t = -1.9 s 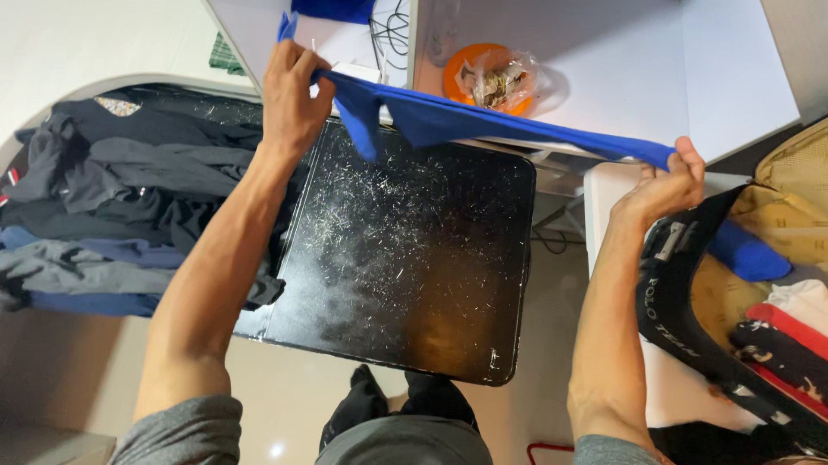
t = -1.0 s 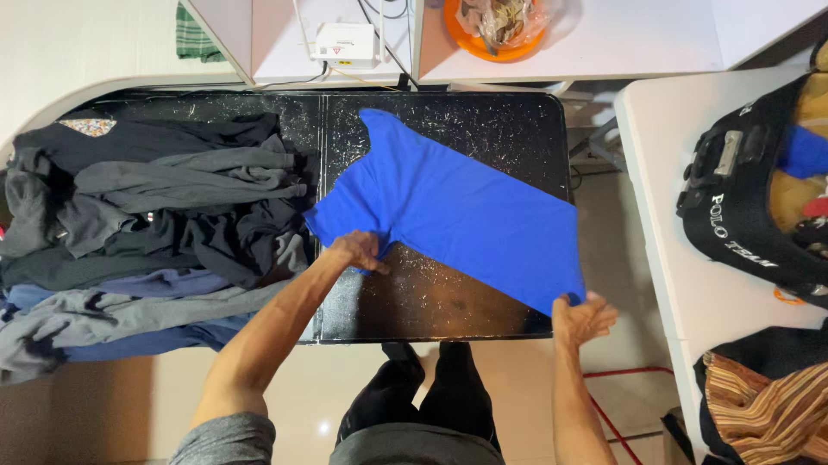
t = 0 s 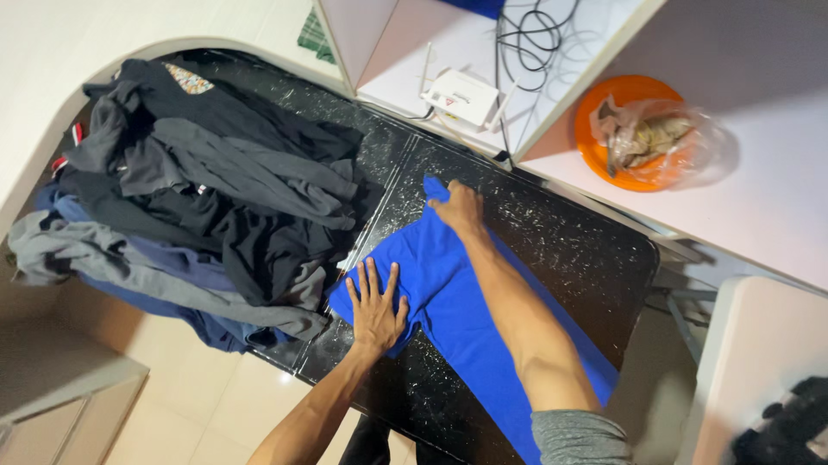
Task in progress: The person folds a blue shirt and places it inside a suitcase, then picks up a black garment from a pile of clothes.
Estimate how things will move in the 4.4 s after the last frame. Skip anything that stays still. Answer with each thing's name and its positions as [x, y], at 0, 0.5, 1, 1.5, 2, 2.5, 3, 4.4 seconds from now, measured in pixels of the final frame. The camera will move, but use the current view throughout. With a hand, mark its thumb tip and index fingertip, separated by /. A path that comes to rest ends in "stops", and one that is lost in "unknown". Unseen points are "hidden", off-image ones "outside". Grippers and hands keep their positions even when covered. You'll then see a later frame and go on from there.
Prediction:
blue shirt: [463, 310] [469, 297] [469, 289] [466, 279] [494, 270] [496, 273] stops
left hand: [404, 298]/[393, 262] [395, 286]/[372, 256] [408, 261]/[387, 234] [412, 267]/[406, 237] [412, 282]/[399, 252] [414, 293]/[400, 261] [362, 326]/[372, 290] [387, 261]/[400, 231]
right hand: [427, 201]/[448, 189] [446, 183]/[457, 190] [449, 163]/[461, 143] [498, 271]/[506, 249] [569, 288]/[604, 276] [573, 295]/[597, 278] [461, 321]/[463, 292] [440, 293]/[451, 268]

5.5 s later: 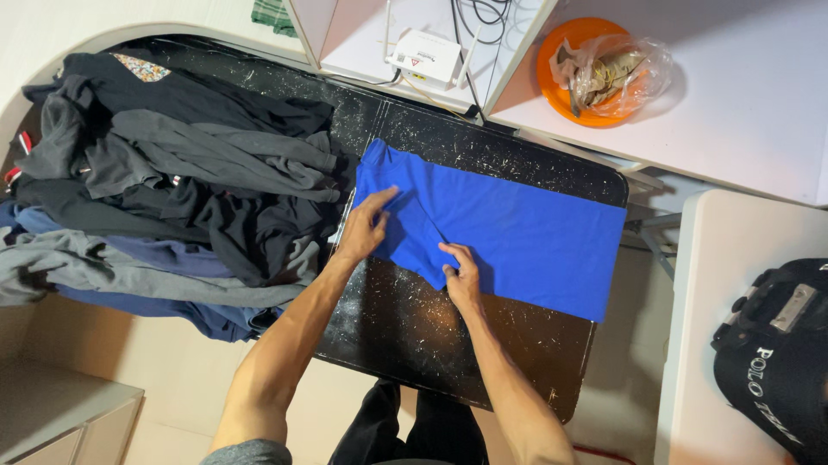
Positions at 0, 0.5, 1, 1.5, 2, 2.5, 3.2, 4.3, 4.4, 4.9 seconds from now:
left hand: [386, 214]/[396, 185] [367, 237]/[382, 210] [395, 193]/[390, 158] [402, 182]/[391, 154] [437, 238]/[439, 205] [464, 271]/[476, 238] [422, 228]/[418, 194] [373, 218]/[369, 214] [374, 217]/[371, 212] [385, 212]/[383, 207]
right hand: [442, 265]/[442, 243] [445, 271]/[444, 247] [458, 212]/[464, 187] [463, 207]/[473, 183] [548, 266]/[576, 254] [606, 301]/[603, 312] [608, 293]/[619, 295] [441, 250]/[443, 240] [443, 258]/[443, 237] [435, 270]/[448, 235]

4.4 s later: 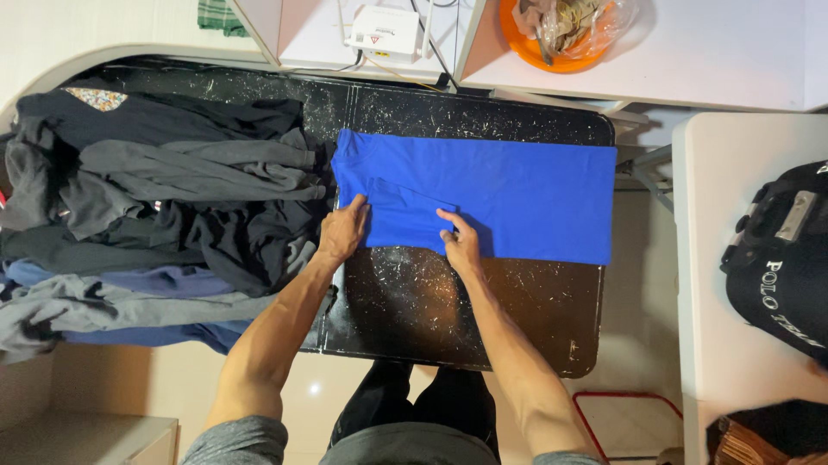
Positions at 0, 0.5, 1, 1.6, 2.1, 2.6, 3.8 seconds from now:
blue shirt: [476, 196] [480, 198] [477, 198] [481, 203] [468, 206] [482, 201] [457, 199]
left hand: [367, 207]/[363, 203] [377, 200]/[374, 196] [371, 201]/[360, 193] [441, 200]/[431, 178] [516, 218]/[515, 197] [501, 184]/[504, 189] [468, 191]/[477, 165]
right hand: [444, 237]/[440, 215] [437, 249]/[444, 212] [434, 247]/[442, 210] [599, 221]/[614, 212] [595, 255]/[584, 256] [578, 204]/[588, 194] [468, 261]/[470, 244]

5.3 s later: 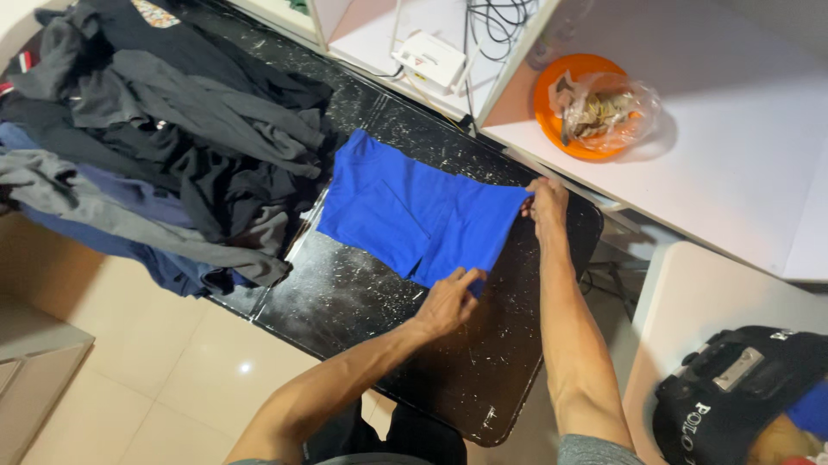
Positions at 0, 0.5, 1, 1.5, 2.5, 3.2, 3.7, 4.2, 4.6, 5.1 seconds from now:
blue shirt: [420, 214] [385, 194] [375, 196] [382, 204] [395, 217] [388, 209] [383, 201] [379, 201] [383, 203] [385, 206]
left hand: [469, 297]/[482, 275] [365, 228]/[352, 220] [319, 220]/[308, 207] [329, 194]/[324, 178] [343, 191]/[342, 164] [347, 190]/[336, 156] [373, 218]/[364, 185] [362, 221]/[355, 192] [355, 222]/[341, 192] [357, 209]/[347, 181]
right hand: [530, 186]/[531, 183] [420, 131]/[420, 118] [365, 130]/[368, 110] [427, 181]/[435, 179] [443, 213]/[458, 220] [444, 169]/[449, 175] [389, 183]/[395, 163] [379, 191]/[384, 166] [419, 212]/[431, 189] [418, 181]/[428, 158]

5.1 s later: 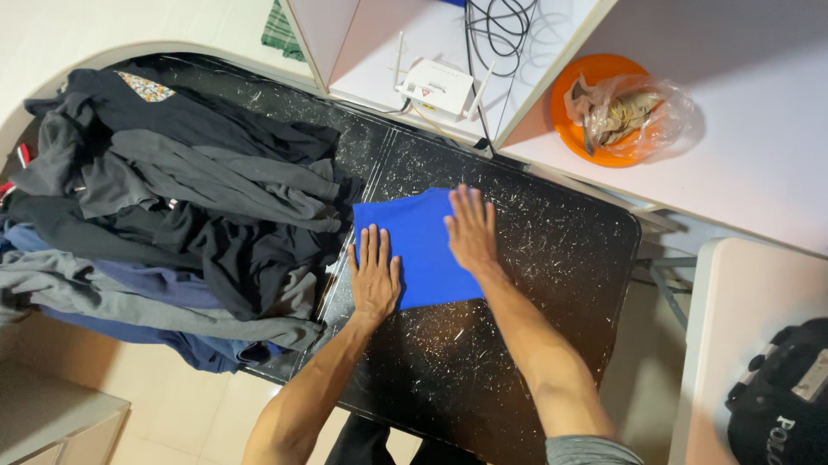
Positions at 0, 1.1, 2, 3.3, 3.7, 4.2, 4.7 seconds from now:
blue shirt: [422, 248] [428, 293] [508, 256] [489, 247] [487, 250] [492, 257] [496, 259]
left hand: [395, 257]/[380, 230] [411, 257]/[420, 237] [436, 270]/[450, 270] [473, 316]/[479, 302] [465, 315]/[476, 304] [476, 344]/[487, 316] [472, 335]/[473, 323]
right hand: [451, 215]/[457, 189] [470, 282]/[469, 269] [494, 339]/[482, 334] [527, 307]/[526, 310] [532, 304]/[532, 305] [545, 300]/[555, 299] [549, 311]/[555, 305]

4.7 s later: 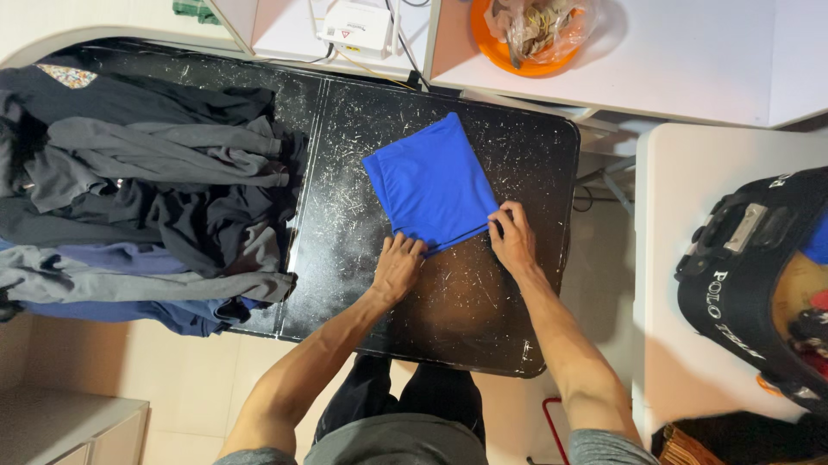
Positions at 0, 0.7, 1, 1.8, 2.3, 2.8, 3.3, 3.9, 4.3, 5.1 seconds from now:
blue shirt: [432, 185] [431, 189] [433, 196] [431, 227] [430, 229] [409, 220] [407, 217] stops
left hand: [422, 259]/[422, 247] [417, 261]/[415, 249] [424, 270]/[415, 255] [384, 247]/[390, 210] [385, 256]/[384, 215] [358, 224]/[364, 203] [363, 277]/[381, 255] [371, 262]/[380, 255] [377, 252]/[385, 244] [365, 265]/[378, 245]
right hand: [489, 225]/[492, 217] [491, 235]/[488, 221] [499, 230]/[494, 230] [444, 242]/[461, 214] [465, 196]/[483, 175] [400, 269]/[398, 247] [408, 282]/[405, 267] [405, 274]/[397, 260] [405, 258]/[404, 254] [415, 270]/[408, 251]

